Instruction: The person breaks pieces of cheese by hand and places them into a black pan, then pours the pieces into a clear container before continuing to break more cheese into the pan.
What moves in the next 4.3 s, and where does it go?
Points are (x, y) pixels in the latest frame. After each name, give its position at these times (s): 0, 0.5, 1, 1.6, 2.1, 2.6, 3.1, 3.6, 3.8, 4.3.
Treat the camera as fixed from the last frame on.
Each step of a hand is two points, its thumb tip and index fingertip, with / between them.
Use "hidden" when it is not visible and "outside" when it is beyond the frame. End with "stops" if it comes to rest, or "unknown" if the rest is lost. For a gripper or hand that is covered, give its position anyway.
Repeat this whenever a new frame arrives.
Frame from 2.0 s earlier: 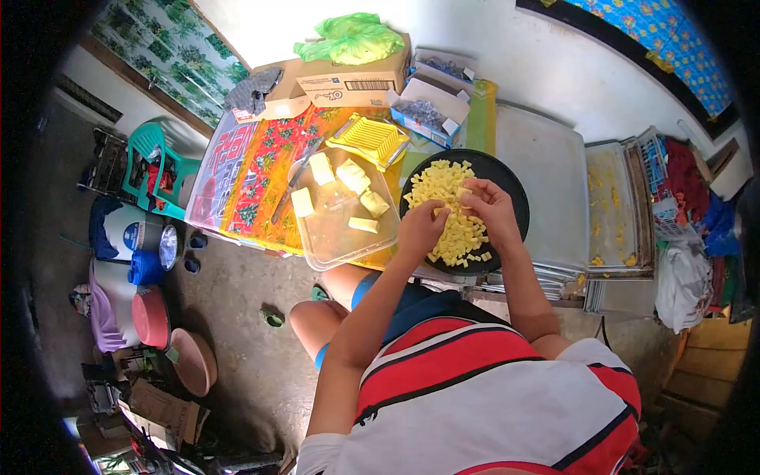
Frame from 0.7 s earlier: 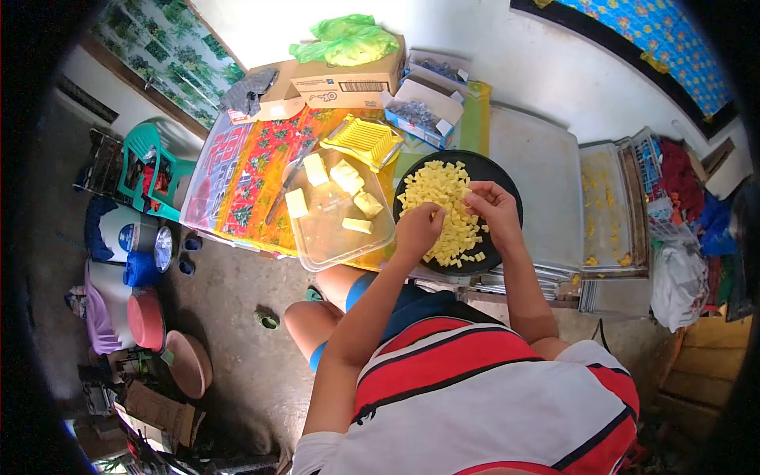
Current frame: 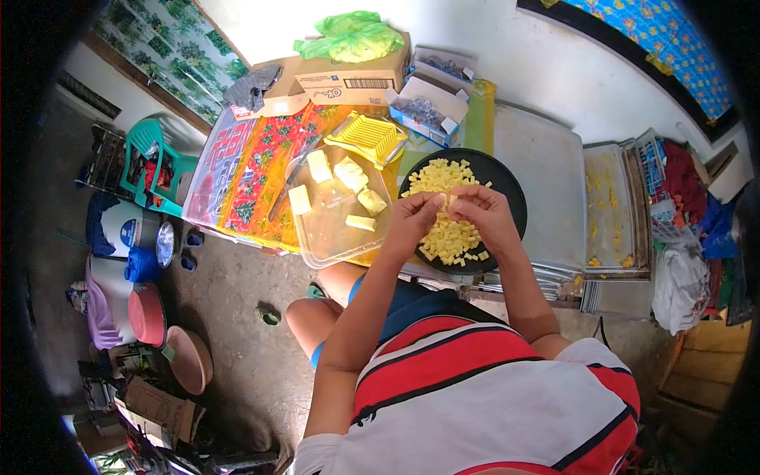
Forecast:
sliced yellow cheese block: (361, 222) (361, 222) (361, 222) (354, 223) (345, 217) (328, 214) (330, 214) (333, 215) (331, 232) hidden
small yellow cheese piece: (449, 199) (471, 196) (463, 197) hidden hidden hidden hidden hidden hidden hidden
yellow cheese strip: hidden hidden hidden hidden hidden hidden hidden hidden (341, 213) (333, 228)
left hand: (440, 201)/(445, 203) (453, 209)/(445, 205) (393, 208)/(396, 207) (302, 233)/(316, 226) (305, 231)/(318, 225) (333, 232)/(327, 215) (326, 229)/(330, 220) (331, 230)/(335, 226) (323, 234)/(325, 227) (326, 232)/(325, 224)
right hand: (458, 204)/(454, 194) (471, 200)/(472, 192) (463, 201)/(465, 192) (361, 227)/(355, 214) (345, 222)/(343, 206) (334, 223)/(330, 203) (335, 222)/(332, 203) (339, 223)/(338, 204) (348, 227)/(348, 205) (339, 231)/(337, 217)

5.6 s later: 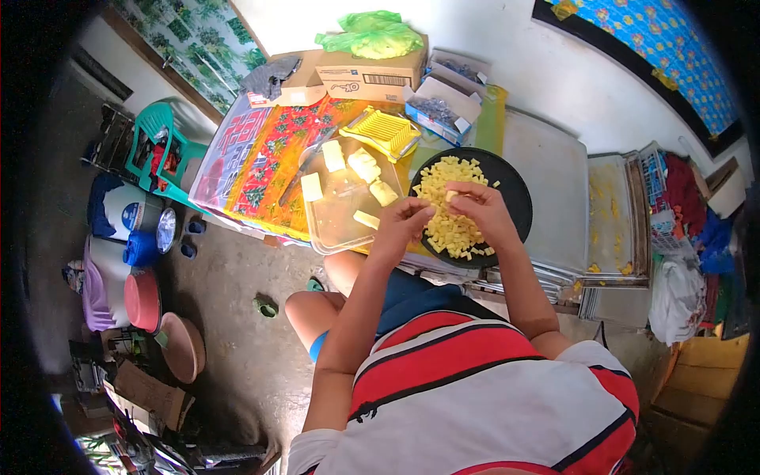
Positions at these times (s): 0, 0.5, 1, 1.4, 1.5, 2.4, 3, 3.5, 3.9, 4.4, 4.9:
sliced yellow cheese block: (367, 220) (367, 220) (367, 220) (367, 220) (367, 220) (367, 220) (356, 214) (349, 213) (355, 211) (361, 215) (353, 217)
yellow cheese strip: (452, 196) (478, 195) (455, 196) (473, 188) (475, 188) hidden hidden hidden hidden hidden hidden
left hand: (430, 211)/(430, 210) (456, 201)/(452, 196) (449, 196)/(451, 197) (455, 190)/(453, 190) (457, 191)/(453, 191) (358, 205)/(364, 203) (333, 220)/(339, 220) (337, 216)/(339, 210) (340, 216)/(343, 209) (333, 212)/(345, 219) (325, 216)/(339, 211)
right hand: (455, 200)/(449, 187) (479, 201)/(478, 192) (463, 198)/(462, 185) (476, 193)/(476, 180) (478, 193)/(479, 180) (442, 191)/(439, 179) (357, 220)/(357, 205) (346, 216)/(342, 201) (349, 209)/(344, 200) (347, 212)/(346, 205) (362, 209)/(366, 199)

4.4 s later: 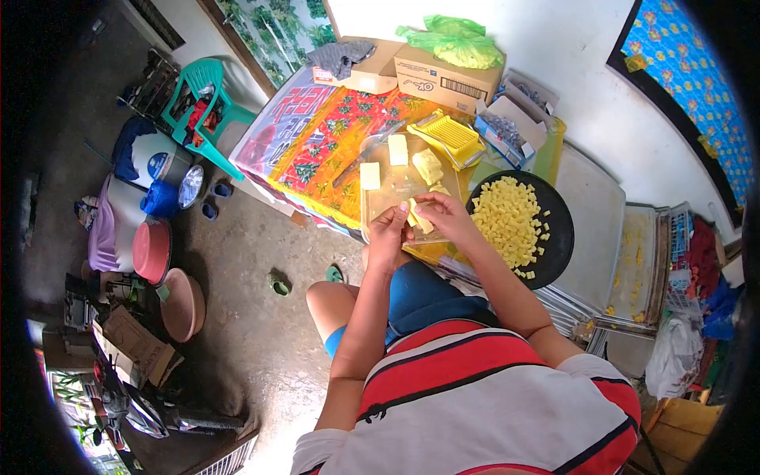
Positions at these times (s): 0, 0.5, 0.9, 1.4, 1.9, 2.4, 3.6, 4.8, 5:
yellow cheese strip: hidden (423, 204) (451, 209) (494, 216) (523, 222) (548, 216) (542, 212) stops
left hand: (403, 206)/(412, 216) (392, 208)/(406, 207) (409, 210)/(418, 207) (483, 213)/(481, 220) (512, 221)/(511, 229) (526, 217)/(520, 218) (516, 214)/(509, 214) (518, 222)/(512, 216) (522, 211)/(517, 212)
right hand: (417, 210)/(414, 203) (426, 210)/(430, 201) (433, 205)/(425, 203) (499, 221)/(496, 209) (524, 227)/(521, 217) (547, 216)/(546, 211) (543, 215)/(541, 207) stops

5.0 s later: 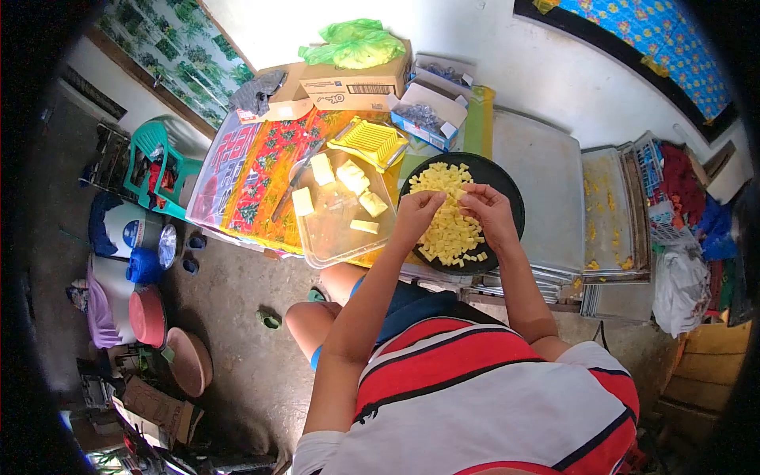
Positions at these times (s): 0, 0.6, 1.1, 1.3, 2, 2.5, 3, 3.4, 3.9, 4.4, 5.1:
sliced yellow cheese block: (365, 226) (365, 226) (365, 226) (365, 226) (365, 226) (358, 226) (354, 215) (358, 211) (359, 213) (361, 218) (366, 220)
left hand: (444, 198)/(442, 199) (443, 194)/(449, 193) (447, 208)/(439, 206) (441, 205)/(437, 203) (350, 215)/(354, 214) (332, 227)/(337, 225) (357, 229)/(355, 223) (362, 228)/(359, 217) (362, 235)/(361, 214) (356, 229)/(359, 218) (360, 229)/(364, 224)
right hand: (466, 197)/(464, 190) (464, 198)/(458, 189) (466, 201)/(467, 186) (467, 201)/(469, 189) (460, 199)/(461, 183) (366, 233)/(360, 220) (359, 225)/(355, 211) (368, 223)/(361, 207) (371, 232)/(361, 203) (369, 233)/(359, 206) (371, 224)/(362, 206)

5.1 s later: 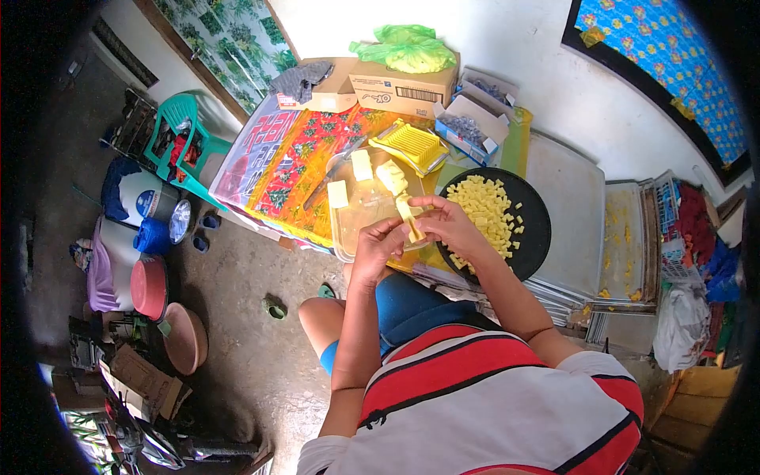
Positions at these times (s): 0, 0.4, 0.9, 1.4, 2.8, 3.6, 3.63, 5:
yellow cheese strip: hidden hidden hidden (411, 215) (491, 216) (515, 210) (515, 210) (504, 200)
left hand: (406, 227)/(408, 223) (401, 219)/(403, 225) (396, 216)/(402, 227) (376, 214)/(387, 217) (475, 214)/(475, 221) (480, 207)/(476, 199) (480, 207)/(476, 199) (492, 197)/(489, 200)
right hand: (417, 224)/(409, 205) (412, 221)/(405, 211) (414, 219)/(406, 212) (414, 211)/(407, 205) (490, 219)/(487, 210) (509, 207)/(507, 204) (508, 206)/(506, 203) (500, 200)/(500, 193)

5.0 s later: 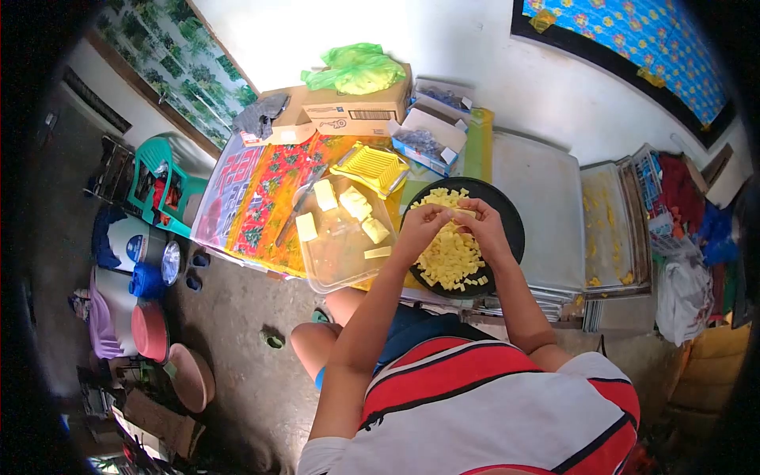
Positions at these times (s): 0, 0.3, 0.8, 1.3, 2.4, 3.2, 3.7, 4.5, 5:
black round pan with cheese cubes: (462, 237) (462, 237) (462, 237) (462, 237) (462, 237) (458, 240) (465, 252) (309, 251) (249, 250)
yellow cheese strip: (463, 213) (456, 212) (460, 214) (452, 216) (464, 215) (507, 206) (522, 214) (347, 189) (262, 196)
left hand: (450, 213)/(448, 215) (443, 212)/(446, 212) (440, 222)/(435, 221) (437, 218)/(437, 217) (433, 231)/(428, 227) (413, 271)/(405, 276) (430, 285)/(426, 294) (291, 299)/(291, 304) (239, 293)/(238, 297)
right hand: (459, 214)/(459, 206) (453, 215)/(454, 207) (455, 216)/(453, 209) (451, 219)/(450, 210) (462, 218)/(460, 208) (507, 206)/(509, 195) (522, 217)/(525, 204) (349, 192)/(344, 178) (261, 197)/(256, 188)

